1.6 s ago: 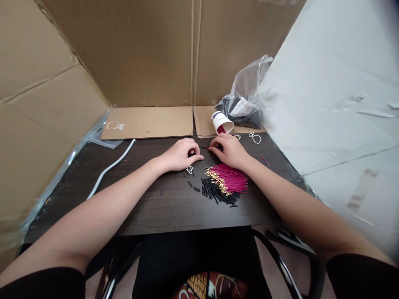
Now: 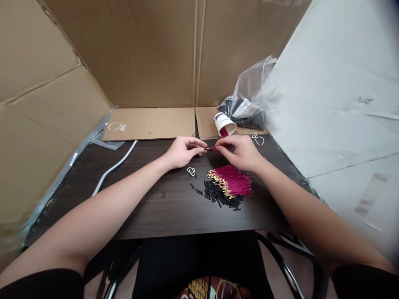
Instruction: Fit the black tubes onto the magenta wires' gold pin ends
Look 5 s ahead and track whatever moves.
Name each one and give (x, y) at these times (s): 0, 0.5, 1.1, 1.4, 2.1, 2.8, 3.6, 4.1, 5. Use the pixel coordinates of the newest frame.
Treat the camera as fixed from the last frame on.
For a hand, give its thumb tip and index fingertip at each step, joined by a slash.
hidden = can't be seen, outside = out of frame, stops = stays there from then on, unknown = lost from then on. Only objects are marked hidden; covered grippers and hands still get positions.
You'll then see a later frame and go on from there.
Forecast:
magenta gold-pinned wire: hidden hidden hidden hidden hidden hidden (217, 166) (213, 153) (210, 150)
small black tube: hidden hidden hidden hidden hidden (196, 177) (197, 175) (200, 166) (206, 150)
left hand: (205, 151)/(207, 147) (205, 152)/(207, 148) (206, 153)/(207, 149) (207, 154)/(208, 151) (197, 150)/(201, 146) (203, 164)/(204, 162) (197, 178)/(198, 176) (201, 169)/(198, 170) (204, 150)/(206, 150)
right hand: (217, 147)/(215, 150) (218, 148)/(214, 151) (215, 150)/(212, 154) (214, 150)/(212, 155) (215, 151)/(213, 154) (215, 151)/(217, 151) (219, 165)/(221, 168) (216, 153)/(218, 156) (214, 151)/(215, 152)

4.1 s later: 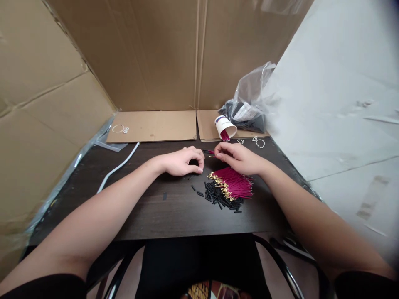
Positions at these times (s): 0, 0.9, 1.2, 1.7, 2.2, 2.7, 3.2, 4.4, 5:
small black tube: (202, 168) (207, 153) (207, 154) (207, 154) (208, 155) (207, 155) hidden (206, 154) (206, 154)
left hand: (202, 172)/(200, 172) (205, 153)/(207, 153) (205, 154)/(207, 154) (207, 156)/(208, 155) (209, 157)/(210, 157) (202, 158)/(202, 156) (209, 172)/(207, 170) (197, 160)/(197, 161) (195, 176)/(198, 170)
right hand: (217, 156)/(219, 159) (215, 154)/(216, 155) (215, 154)/(216, 156) (213, 154)/(214, 158) (212, 156)/(212, 158) (214, 156)/(214, 157) (218, 154)/(222, 153) (221, 174)/(222, 175) (221, 170)/(222, 172)

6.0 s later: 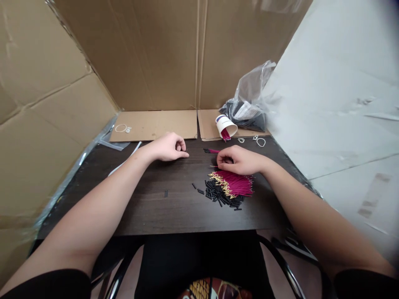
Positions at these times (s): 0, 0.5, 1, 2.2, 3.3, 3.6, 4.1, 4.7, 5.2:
white rubber band: (178, 150) (172, 143) stops
magenta gold-pinned wire: (217, 167) (213, 150) (212, 150) (212, 153) (211, 152) (212, 153) (215, 153) (215, 153) hidden
left hand: (188, 156)/(183, 154) (203, 154)/(200, 155) (206, 156)/(207, 154) (209, 158)/(209, 156) (208, 154)/(209, 149) (203, 150)/(203, 147) (212, 177)/(207, 173) (211, 176)/(208, 175) (204, 173)/(208, 172)
right hand: (221, 168)/(222, 170) (216, 151)/(217, 154) (217, 153)/(219, 155) (216, 155)/(217, 157) (215, 154)/(215, 156) (215, 154)/(215, 155) (220, 161)/(224, 160) (223, 169)/(224, 171) (219, 161)/(218, 161)

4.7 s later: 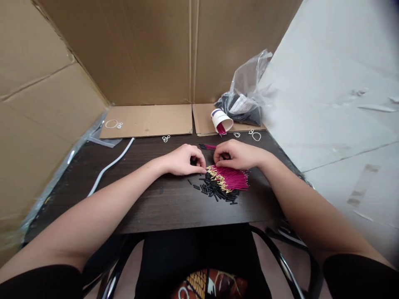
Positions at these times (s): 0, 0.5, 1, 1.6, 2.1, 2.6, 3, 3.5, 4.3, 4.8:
magenta gold-pinned wire: (216, 164) (213, 157) (210, 153) (208, 148) stops
small black tube: hidden (202, 167) (202, 156) (203, 148) stops
left hand: (207, 173)/(204, 172) (200, 169)/(203, 168) (202, 158)/(201, 160) (203, 150)/(204, 149) (203, 150)/(205, 150) (204, 152)/(206, 152) (204, 153)/(206, 153) (204, 153)/(207, 153) (204, 150)/(206, 149) (199, 149)/(199, 148)
right hand: (219, 164)/(219, 167) (215, 157)/(213, 157) (212, 153)/(212, 156) (213, 149)/(213, 151) (214, 148)/(213, 150) (214, 149)/(213, 152) (211, 151)/(209, 154) (210, 152)/(209, 155) (213, 150)/(213, 152) (213, 150)/(212, 150)

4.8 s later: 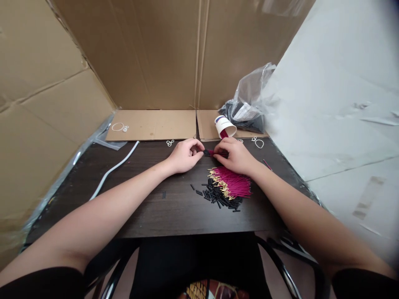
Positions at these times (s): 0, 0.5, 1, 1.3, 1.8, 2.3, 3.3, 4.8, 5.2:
magenta gold-pinned wire: (211, 154) (216, 155) (215, 154) (216, 153) (219, 151) (219, 151) (219, 151) (228, 136) hidden
right hand: (216, 155)/(215, 154) (225, 153)/(224, 151) (221, 153)/(222, 152) (221, 151)/(223, 154) (228, 147)/(227, 150) (237, 138)/(237, 140) (232, 147)/(236, 150) (233, 134)/(234, 138) (231, 144)/(236, 143)

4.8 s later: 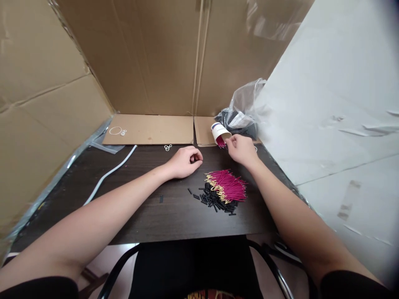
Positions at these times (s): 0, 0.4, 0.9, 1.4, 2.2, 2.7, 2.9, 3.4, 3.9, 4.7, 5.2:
magenta gold-pinned wire: hidden hidden hidden hidden hidden (221, 177) (220, 173) (213, 156) (212, 157) (213, 155) (210, 157)
small black tube: hidden hidden hidden hidden hidden (208, 187) (206, 184) (203, 155) stops
left hand: (200, 163)/(200, 163) (201, 163)/(201, 164) (200, 164)/(201, 164) (200, 164)/(200, 164) (209, 180)/(204, 178) (208, 188)/(210, 186) (208, 184)/(207, 184) (202, 156)/(203, 157) stops
right hand: (229, 141)/(230, 145) (227, 151)/(231, 150) (229, 151)/(230, 154) (227, 150)/(228, 152) (224, 181)/(219, 172) (221, 178)/(222, 179) (223, 175)/(224, 175) (218, 159)/(221, 159) (219, 160)/(221, 160) (217, 159)/(218, 159) (215, 159)/(216, 160)

